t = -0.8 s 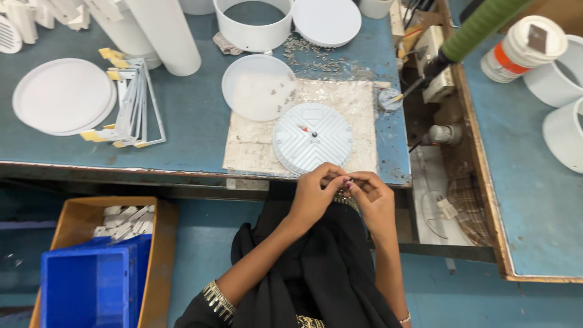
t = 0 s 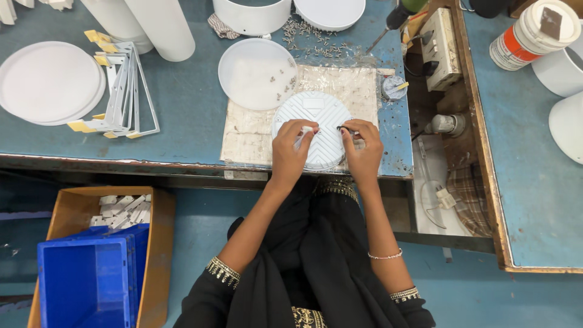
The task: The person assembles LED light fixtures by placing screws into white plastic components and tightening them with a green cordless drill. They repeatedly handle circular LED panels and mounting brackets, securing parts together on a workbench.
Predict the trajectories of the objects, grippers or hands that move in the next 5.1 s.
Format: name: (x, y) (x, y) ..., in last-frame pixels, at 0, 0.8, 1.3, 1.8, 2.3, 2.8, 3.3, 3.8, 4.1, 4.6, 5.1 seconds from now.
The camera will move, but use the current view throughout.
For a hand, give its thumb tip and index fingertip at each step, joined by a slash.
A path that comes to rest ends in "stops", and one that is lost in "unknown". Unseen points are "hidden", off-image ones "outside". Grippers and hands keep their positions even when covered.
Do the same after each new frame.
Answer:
green electric screwdriver: (405, 9) (405, 9) (405, 9) (405, 9) (405, 9) (405, 9) (405, 9) (405, 9) (405, 9) (405, 9) (493, 10)
small black cable clip with screw: (342, 128) (317, 129) stops
white wire with orange connector: (308, 131) (311, 158) stops
left hand: (315, 132)/(315, 125) (313, 161)/(316, 147) (313, 161)/(315, 146) (322, 168)/(315, 147) (325, 166)/(317, 152) (310, 171)/(315, 150) (312, 135)/(311, 131) stops
right hand: (343, 132)/(346, 126) (323, 129)/(323, 123) (319, 133)/(320, 126) (326, 132)/(323, 125) (322, 137)/(319, 130) (326, 137)/(319, 132) (325, 137)/(317, 131) (323, 138)/(319, 133) (320, 138)/(316, 134) (488, 94)/(515, 75) (533, 21)/outside

